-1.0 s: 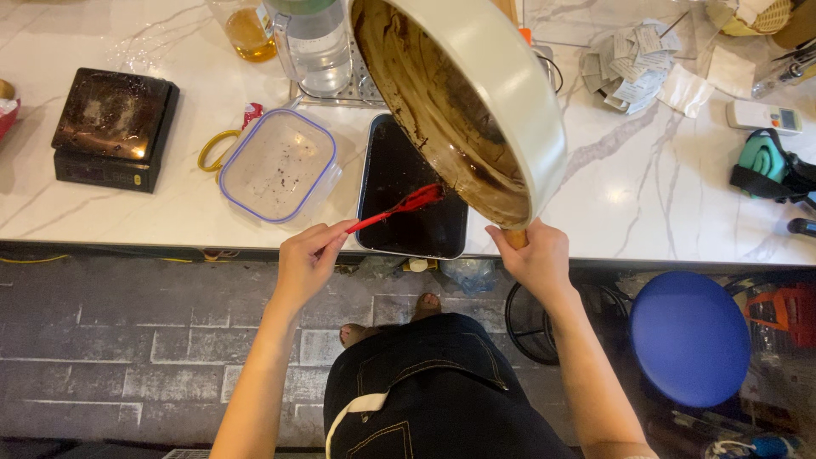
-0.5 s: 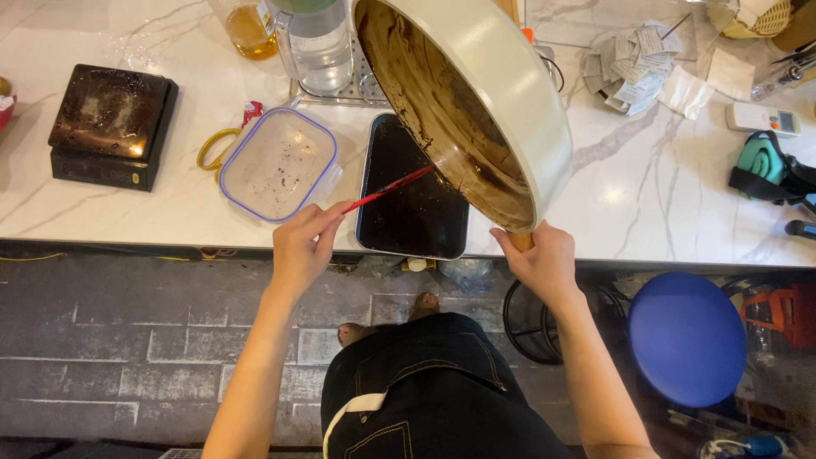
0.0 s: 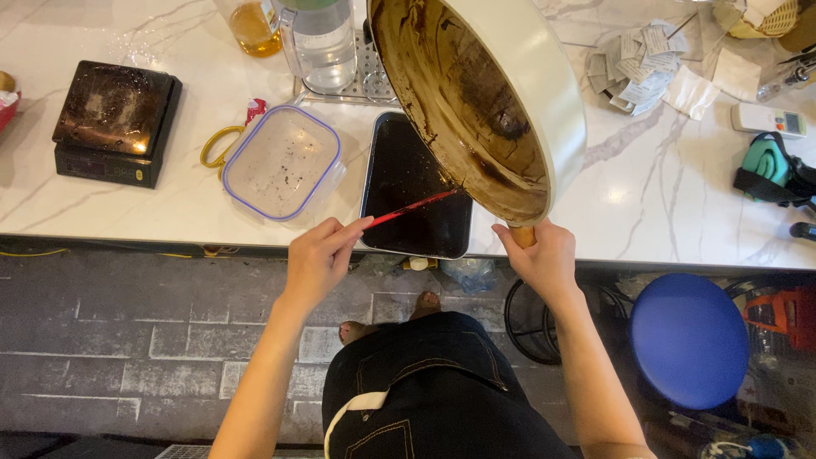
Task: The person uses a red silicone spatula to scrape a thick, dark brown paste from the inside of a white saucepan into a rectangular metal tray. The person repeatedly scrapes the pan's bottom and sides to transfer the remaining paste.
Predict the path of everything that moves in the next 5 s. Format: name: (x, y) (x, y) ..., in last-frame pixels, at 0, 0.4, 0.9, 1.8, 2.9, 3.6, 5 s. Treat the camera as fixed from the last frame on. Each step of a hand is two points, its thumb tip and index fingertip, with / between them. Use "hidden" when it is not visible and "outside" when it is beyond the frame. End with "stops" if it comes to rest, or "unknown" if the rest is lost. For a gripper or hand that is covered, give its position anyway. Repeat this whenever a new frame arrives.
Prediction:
white saucepan with wooden handle: (477, 102) (492, 103) (492, 105) (481, 105) (479, 105) (569, 112) (496, 118)
red silicone spatula: (405, 209) (400, 229) (391, 229) (401, 134) (465, 212) (446, 131) (490, 243)
left hand: (354, 237)/(368, 217) (365, 268)/(371, 249) (358, 275)/(362, 256) (361, 189)/(365, 165) (403, 256)/(426, 247) (394, 175)/(408, 148) (423, 271)/(445, 259)
right hand: (497, 227)/(515, 221) (500, 227)/(520, 225) (502, 229)/(522, 224) (497, 237)/(522, 240) (488, 234)/(506, 222) (531, 250)/(551, 250) (502, 247)/(518, 244)

